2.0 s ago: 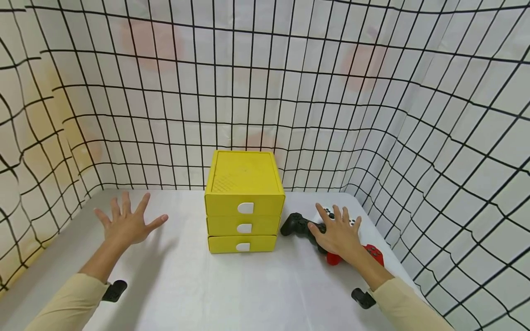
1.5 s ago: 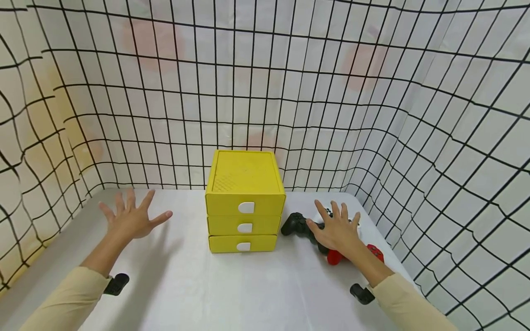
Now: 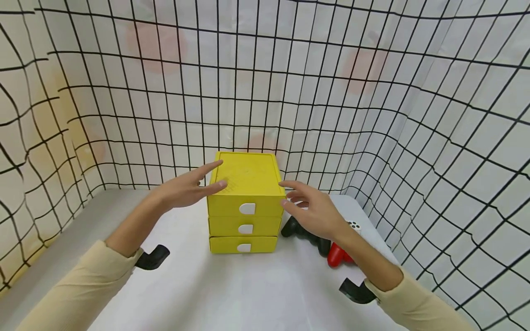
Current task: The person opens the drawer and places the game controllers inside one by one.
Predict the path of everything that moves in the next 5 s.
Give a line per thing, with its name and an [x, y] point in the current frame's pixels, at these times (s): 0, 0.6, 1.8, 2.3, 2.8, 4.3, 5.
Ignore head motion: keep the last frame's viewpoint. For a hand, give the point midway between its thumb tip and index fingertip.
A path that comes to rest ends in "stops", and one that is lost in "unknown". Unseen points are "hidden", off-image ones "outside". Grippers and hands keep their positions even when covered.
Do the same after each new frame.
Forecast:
yellow drawer with white handle: [246, 206] [246, 206] [245, 206] [246, 212] [246, 224] [248, 232] [248, 232]
left hand: [227, 172] [229, 183] stops
right hand: [284, 193] [263, 204] [255, 207] [256, 214] [257, 233] [289, 203] [326, 213]

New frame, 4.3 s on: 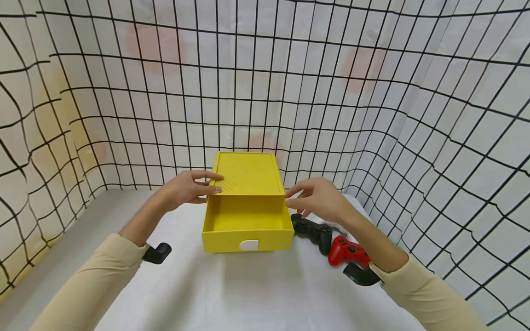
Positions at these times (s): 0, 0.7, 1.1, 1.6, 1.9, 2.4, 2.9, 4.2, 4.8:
red game controller: [354, 252] [354, 252] [354, 252] [354, 252] [358, 254] [358, 253] [361, 248] [320, 186] [281, 184]
right hand: [289, 202] [326, 212] [353, 225] [370, 242] [367, 248] [365, 251] [371, 245] [333, 184] [296, 182]

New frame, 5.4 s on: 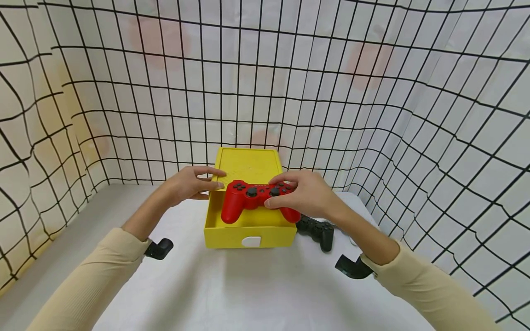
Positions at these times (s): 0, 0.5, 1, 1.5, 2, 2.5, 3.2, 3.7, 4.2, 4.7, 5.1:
red game controller: [260, 197] [252, 205] [249, 206] [249, 213] [249, 214] [248, 215] [250, 211] stops
right hand: [272, 193] [264, 200] [261, 202] [258, 208] [258, 209] [259, 214] [269, 206] [281, 210] [281, 210] [280, 208] [279, 204]

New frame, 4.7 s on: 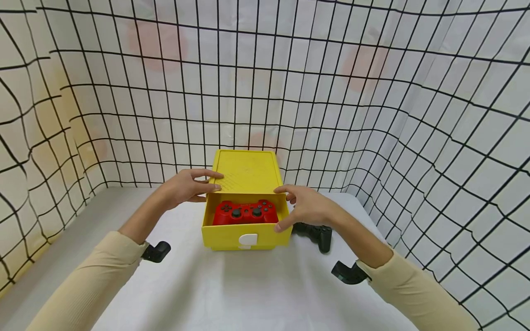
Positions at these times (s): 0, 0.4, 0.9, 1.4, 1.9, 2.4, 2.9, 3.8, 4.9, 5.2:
yellow drawer with white handle: [247, 228] [246, 222] [246, 215] [246, 208] stops
yellow drawer with white handle: hidden hidden [245, 225] [245, 225] [245, 225] [245, 225] [245, 225] [245, 223] [245, 243] [245, 251]
right hand: [277, 209] [276, 205] [277, 201] [278, 197] [278, 194] [278, 195] [264, 217] [253, 225] [256, 253] [256, 261]

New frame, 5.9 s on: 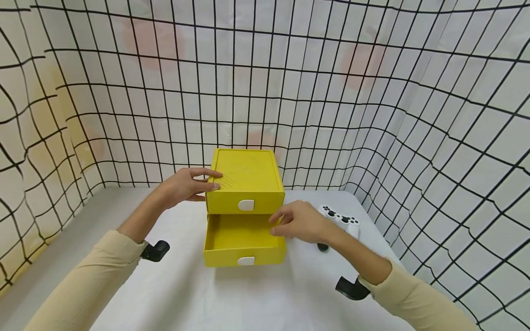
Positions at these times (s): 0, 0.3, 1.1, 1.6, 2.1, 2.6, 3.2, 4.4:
black game controller: [319, 244] [319, 244] [319, 244] [305, 226] [304, 225] [304, 225] [308, 218] hidden
right hand: [274, 229] [293, 214] [319, 217] [319, 222] [316, 226] [316, 226] [322, 218] [319, 216]

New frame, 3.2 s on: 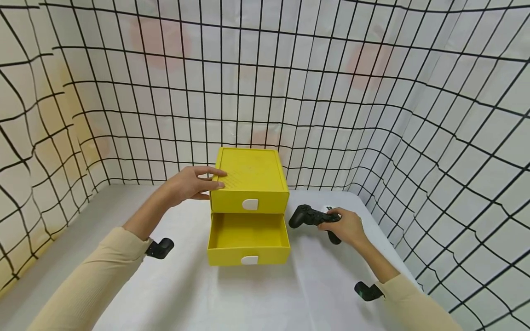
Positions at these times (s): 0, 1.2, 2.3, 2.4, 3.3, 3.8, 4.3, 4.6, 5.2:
black game controller: [316, 219] [315, 219] [262, 222] [260, 222] [254, 227] [252, 229] [250, 231] stops
right hand: [326, 219] [323, 216] [273, 221] [272, 221] [265, 225] [262, 228] [261, 232] stops

